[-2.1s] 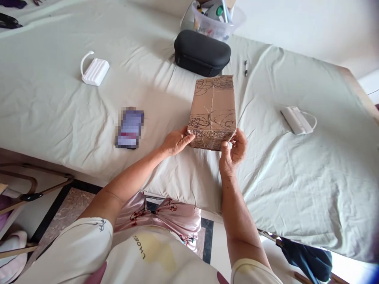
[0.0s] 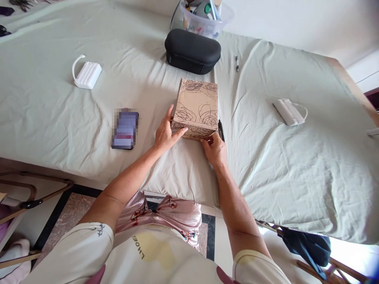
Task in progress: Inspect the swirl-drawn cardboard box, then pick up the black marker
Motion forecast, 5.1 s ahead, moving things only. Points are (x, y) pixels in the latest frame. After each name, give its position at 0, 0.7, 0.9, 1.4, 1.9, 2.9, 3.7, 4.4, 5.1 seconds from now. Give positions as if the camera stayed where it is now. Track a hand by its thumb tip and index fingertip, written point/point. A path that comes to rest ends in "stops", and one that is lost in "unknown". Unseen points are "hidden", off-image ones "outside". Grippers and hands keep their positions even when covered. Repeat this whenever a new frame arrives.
swirl-drawn cardboard box: (196, 109) (197, 105) (204, 105) (198, 104) (201, 105) (199, 103) (210, 111) (209, 111) (203, 112)
left hand: (187, 128)/(172, 106) (188, 128)/(175, 112) (188, 133)/(178, 120) (186, 135)/(178, 123) (186, 131)/(176, 111) (197, 134)/(181, 106) (198, 140)/(192, 111) (189, 140)/(184, 106) (178, 124)/(172, 96)
right hand: (202, 140)/(207, 141) (220, 131)/(221, 130) (226, 131)/(229, 128) (197, 141)/(202, 141) (194, 142)/(198, 146) (190, 143)/(189, 143) (197, 145)/(197, 134) (227, 130)/(239, 116) (235, 132)/(236, 124)

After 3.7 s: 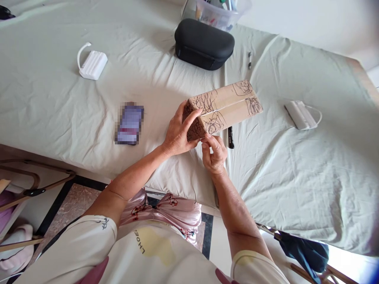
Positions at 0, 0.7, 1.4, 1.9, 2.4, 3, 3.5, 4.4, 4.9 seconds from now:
swirl-drawn cardboard box: (220, 109) (218, 110) (212, 110) (208, 105) (209, 102) (205, 110) (205, 109) (205, 109) (197, 106)
left hand: (204, 139)/(200, 108) (195, 139)/(193, 103) (185, 121)/(180, 91) (183, 119)/(174, 99) (179, 121)/(171, 116) (183, 117)/(174, 109) (196, 127)/(200, 122) (180, 114)/(180, 108) (190, 124)/(187, 106)
right hand: (204, 144)/(205, 133) (236, 130)/(250, 116) (245, 132)/(246, 124) (217, 133)/(220, 133) (216, 135)/(219, 133) (235, 131)/(232, 129) (221, 132)/(217, 126) (228, 132)/(228, 126) (205, 141)/(200, 136)

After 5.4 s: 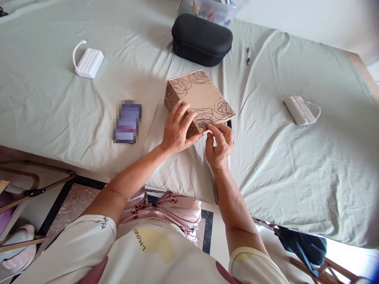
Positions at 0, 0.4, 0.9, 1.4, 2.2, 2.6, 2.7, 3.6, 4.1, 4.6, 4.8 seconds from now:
swirl-drawn cardboard box: (198, 102) (200, 101) (203, 100) (205, 99) (209, 96) (205, 96) (205, 95) (207, 96) (204, 98) (210, 102) (203, 101)
left hand: (204, 136)/(197, 116) (198, 130)/(196, 120) (187, 120)/(192, 116) (187, 121)/(180, 120) (190, 120)/(181, 103) (192, 124)/(179, 99) (191, 122)/(179, 98) (184, 128)/(183, 119) (192, 131)/(188, 127) (186, 118)/(180, 103) (183, 117)/(173, 100)
right hand: (210, 133)/(205, 125) (220, 130)/(218, 120) (226, 129)/(227, 121) (217, 129)/(218, 130) (226, 128)/(227, 125) (228, 130)/(225, 127) (227, 130)/(225, 127) (204, 136)/(208, 136) (220, 131)/(221, 131) (221, 132)/(221, 132) (208, 137)/(207, 130)

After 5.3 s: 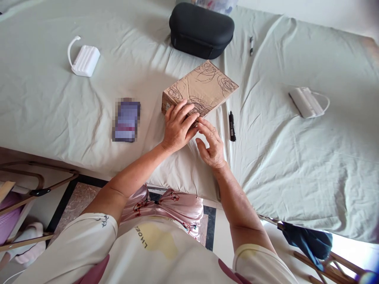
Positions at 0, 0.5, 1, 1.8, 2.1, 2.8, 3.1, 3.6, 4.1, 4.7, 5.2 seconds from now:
swirl-drawn cardboard box: (200, 94) (204, 98) (204, 102) (201, 99) (201, 99) (202, 101) (204, 103) (205, 110) (204, 111) (206, 106) (205, 108)
left hand: (201, 126)/(198, 116) (190, 123)/(193, 122) (180, 115)/(183, 116) (174, 115)/(168, 101) (174, 115)/(168, 102) (174, 120)/(170, 108) (174, 121)/(169, 109) stops
right hand: (196, 139)/(194, 123) (203, 133)/(203, 119) (232, 125)/(238, 113) (209, 131)/(217, 130) (208, 131)/(215, 132) (212, 135)/(217, 135) (212, 134)/(218, 138) (214, 139)/(217, 146) (215, 139)/(217, 144) (214, 135)/(219, 140) (214, 136)/(218, 140)

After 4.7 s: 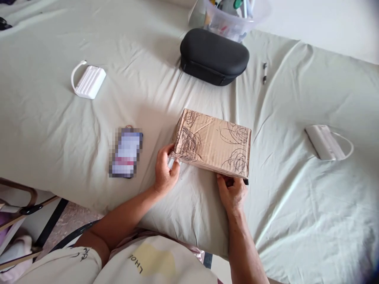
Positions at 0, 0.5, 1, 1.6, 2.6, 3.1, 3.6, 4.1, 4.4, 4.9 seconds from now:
swirl-drawn cardboard box: (212, 144) (211, 145) (206, 141) (207, 140) (207, 140) (208, 140) (207, 140) (205, 179) stops
left hand: (176, 158)/(174, 147) (175, 159)/(173, 147) (171, 154)/(170, 142) (173, 156)/(170, 146) (173, 152)/(171, 142) (172, 150)/(171, 139) (173, 147)/(172, 138) (171, 180)/(165, 159) (172, 179)/(177, 166) (188, 194)/(202, 185)
right hand: (219, 175)/(223, 179) (218, 175)/(222, 179) (216, 171)/(222, 174) (217, 173)/(223, 178) (216, 172)/(223, 175) (216, 170)/(224, 173) (217, 171)/(226, 173) (253, 203)/(252, 194) (254, 208)/(245, 202) (208, 191)/(209, 189)

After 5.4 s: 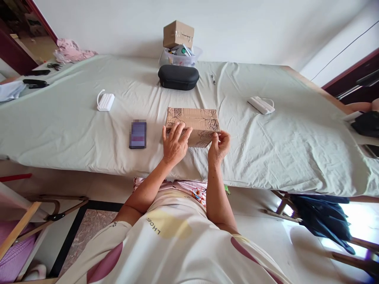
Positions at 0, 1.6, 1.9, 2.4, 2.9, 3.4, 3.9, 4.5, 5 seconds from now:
swirl-drawn cardboard box: (192, 127) (198, 123) (197, 122) (197, 122) (197, 122) (195, 123) (193, 117) (195, 113) (195, 123)
left hand: (185, 139)/(191, 129) (189, 133)/(185, 117) (199, 134)/(206, 120) (196, 136)/(204, 122) (196, 137)/(205, 122) (203, 139)/(203, 122) (182, 144)/(176, 128) (184, 136)/(177, 127) (188, 140)/(187, 129)
right hand: (216, 133)/(215, 133) (217, 125)/(210, 124) (216, 125)/(209, 123) (221, 126)/(211, 121) (224, 114)/(219, 101) (211, 133)/(204, 127) (194, 144)/(194, 139) (199, 140)/(203, 132) (201, 135)/(202, 135)

